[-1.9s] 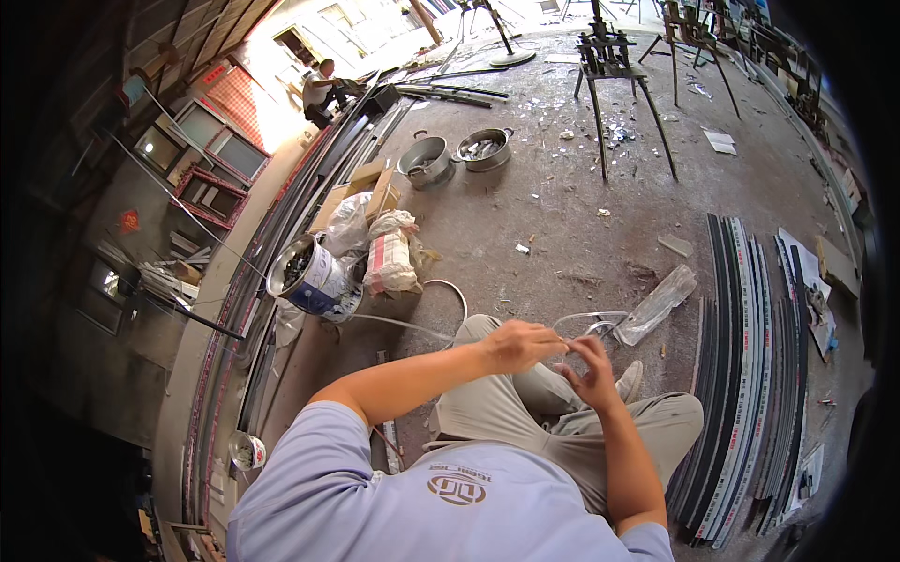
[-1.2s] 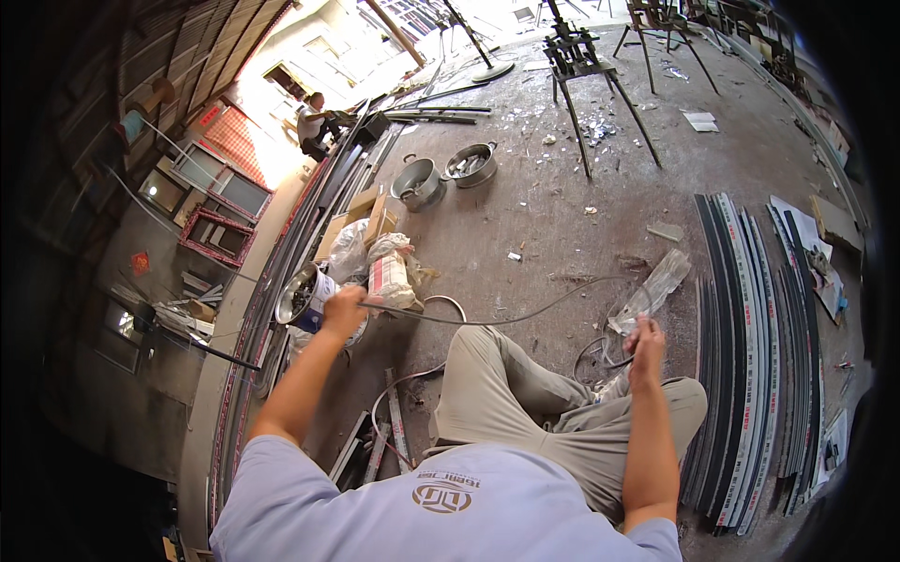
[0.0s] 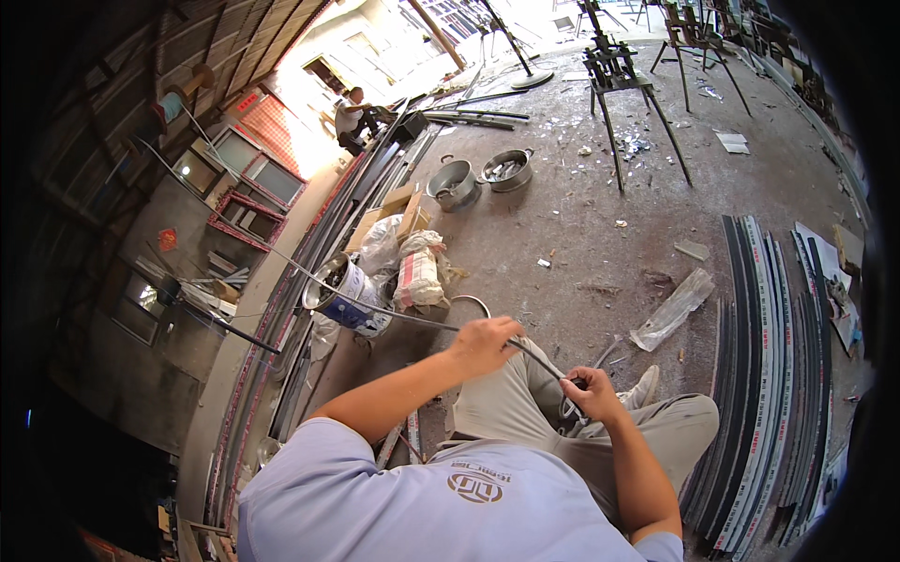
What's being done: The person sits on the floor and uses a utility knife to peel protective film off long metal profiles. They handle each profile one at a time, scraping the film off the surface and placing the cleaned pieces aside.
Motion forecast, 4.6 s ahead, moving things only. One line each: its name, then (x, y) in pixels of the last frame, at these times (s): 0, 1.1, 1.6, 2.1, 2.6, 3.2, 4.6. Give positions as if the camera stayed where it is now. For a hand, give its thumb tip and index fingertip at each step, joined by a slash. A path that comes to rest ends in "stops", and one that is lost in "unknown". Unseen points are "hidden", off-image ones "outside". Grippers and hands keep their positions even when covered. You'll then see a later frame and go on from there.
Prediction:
long grey sealing strip: (539, 360) (478, 284) (591, 382) (565, 377) (568, 337) (479, 273) (480, 329)
left hand: (516, 348)/(519, 335) (302, 221)/(308, 223) (555, 378)/(557, 371) (565, 386)/(568, 376) (524, 336)/(524, 329) (288, 215)/(293, 209) (523, 364)/(519, 360)
right hand: (561, 383)/(563, 389) (614, 349)/(614, 358) (623, 347)/(623, 357) (572, 384)/(575, 383) (608, 353)/(608, 364) (652, 336)/(646, 346) (574, 369)/(578, 375)

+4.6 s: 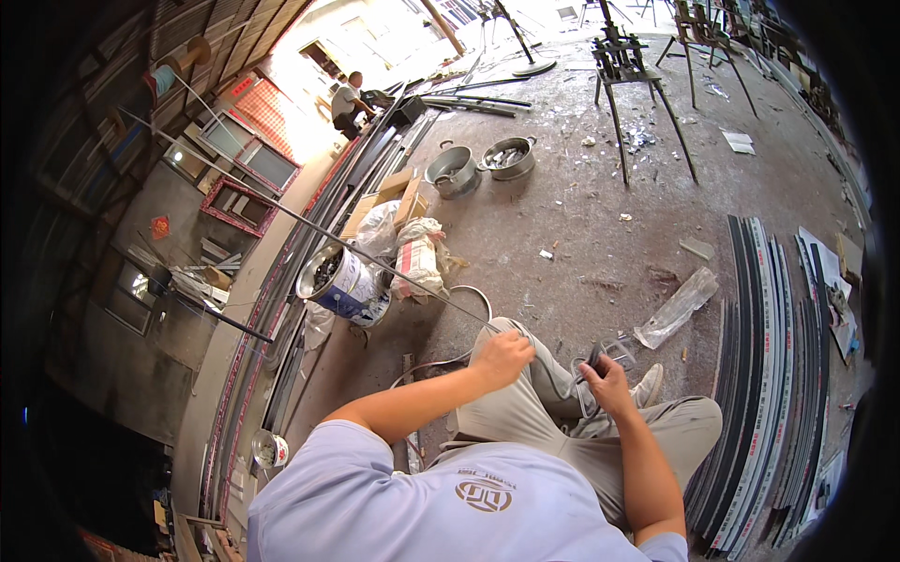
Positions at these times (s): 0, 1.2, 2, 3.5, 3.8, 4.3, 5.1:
long grey sealing strip: (485, 323) (473, 260) (595, 351) (624, 356) (629, 366) (645, 365) (622, 348)
left hand: (530, 360)/(525, 357) (270, 202)/(273, 190) (519, 314)/(528, 306) (500, 344)/(502, 332) (504, 346)/(505, 332) (507, 346)/(507, 331) (511, 346)/(509, 332)
right hand: (581, 367)/(584, 373) (667, 334)/(658, 346) (660, 340)/(652, 352) (667, 354)/(668, 352) (689, 383)/(695, 376) (708, 384)/(725, 365) (733, 289)/(746, 253)

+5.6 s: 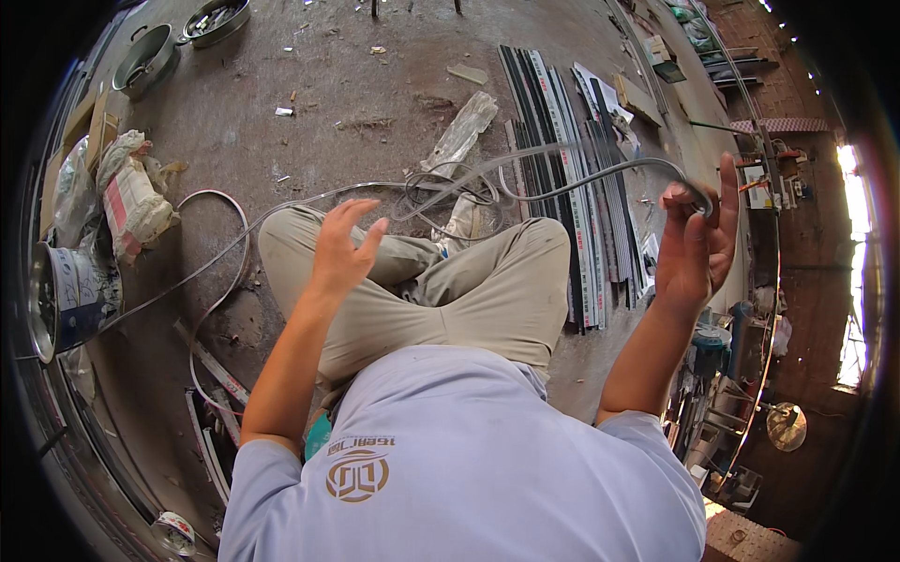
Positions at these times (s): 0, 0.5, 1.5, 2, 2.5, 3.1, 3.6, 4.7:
long grey sealing strip: (513, 194) (503, 204) (512, 255) (448, 218) (400, 212) (401, 217) (408, 211) (490, 201)
left hand: (380, 224)/(373, 203) (452, 269)/(461, 255) (397, 212)/(397, 199) (269, 243)/(259, 228) (272, 283)/(242, 272) (280, 276)/(250, 267) (263, 302)/(239, 296) (247, 275)/(229, 269)
right hand: (702, 219)/(722, 160) (595, 222)/(587, 181) (599, 270)/(597, 265) (610, 257)/(605, 266) (599, 246)/(607, 246) (604, 248)/(611, 248) (612, 232)/(621, 230) (737, 276)/(746, 266)

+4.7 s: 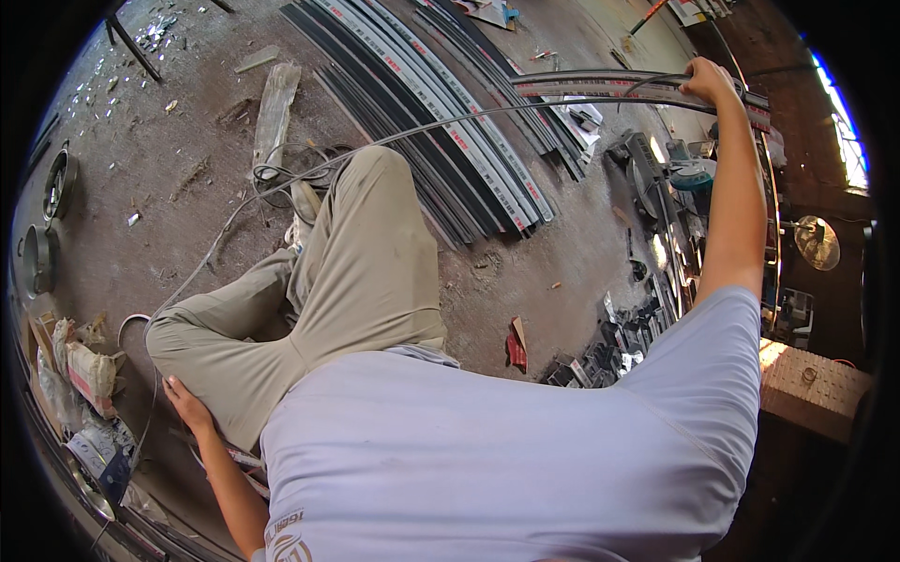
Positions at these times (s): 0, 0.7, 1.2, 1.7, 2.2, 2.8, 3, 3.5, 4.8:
long grey sealing strip: (330, 164) (313, 176) (299, 178) (296, 180) (293, 184) (288, 184) (291, 178) (296, 180) (482, 169)
dark metal profile with printed film: (636, 87) (609, 118) (551, 74) (445, 118) (421, 145) stops
right hand: (685, 90)/(691, 73) (648, 114)/(647, 104) (610, 110)/(621, 102) (489, 176)/(503, 171) (468, 192)/(482, 181) (476, 190)/(482, 164) (476, 188)/(486, 162) (507, 141)/(519, 127) (627, 201)/(633, 212)

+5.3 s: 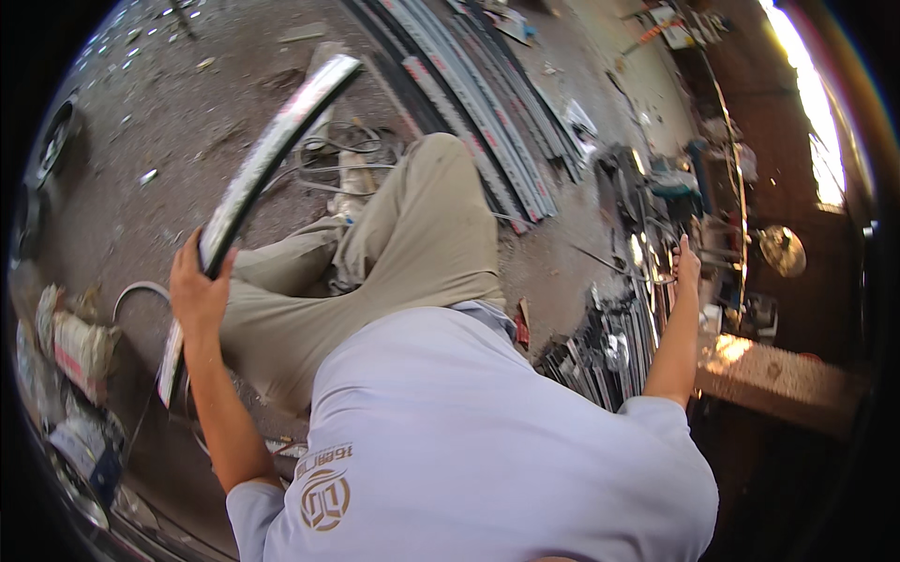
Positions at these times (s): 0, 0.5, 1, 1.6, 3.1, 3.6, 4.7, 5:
long grey sealing strip: (345, 157) (345, 155) (330, 166) (329, 166) (263, 232) (251, 266) (325, 182) (301, 203)
dark metal profile with printed film: (232, 208) (181, 248) (96, 337) (142, 346) (242, 361) (240, 368) (241, 351) (240, 348)
left hand: (229, 250)/(198, 228) (176, 302)/(144, 285) (124, 340)/(103, 351) (151, 348)/(109, 344) (268, 286)/(233, 266) (259, 281)/(247, 252) (310, 288)/(270, 266) (305, 293)/(274, 278)
right hand: (683, 235)/(673, 252) (620, 73)/(613, 67) (567, 36)/(555, 19) outside (299, 284)/(295, 277) (273, 271)/(264, 260) (403, 34)/(394, 21) (356, 168)/(343, 163)

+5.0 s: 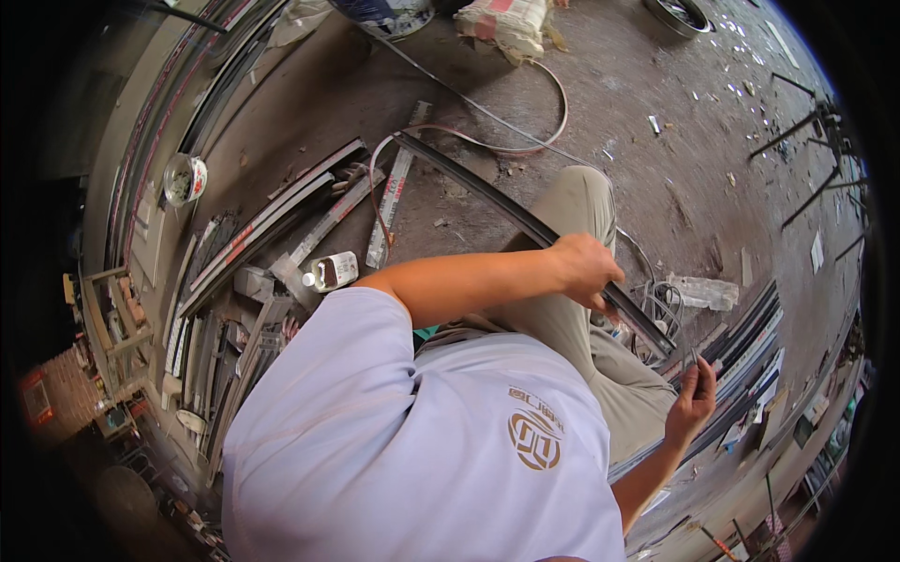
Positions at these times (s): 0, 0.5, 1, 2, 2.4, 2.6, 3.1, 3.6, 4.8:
long grey sealing strip: (668, 316) (684, 327) (685, 335) (692, 331) (698, 334) (707, 337) (711, 328) (708, 325) (682, 286)
dark metal profile with printed film: (541, 233) (581, 270) (585, 271) (565, 255) (579, 264) (587, 268) (585, 267) (595, 266) (578, 259)
left hand: (608, 323)/(609, 283) (597, 309)/(608, 273) (592, 306)/(606, 273) (595, 308)/(604, 274) (592, 304)/(604, 274) (590, 295)/(604, 268) (591, 286)/(613, 267) (612, 297)/(629, 292) (580, 279)/(575, 266)
right hand: (693, 368)/(695, 355) (667, 367)/(673, 358) (667, 370)/(674, 357) (658, 366)/(667, 367) (656, 363)/(665, 361) (649, 359)/(661, 358) (658, 345)/(664, 335) (657, 350)/(664, 341) (647, 331)/(661, 311)

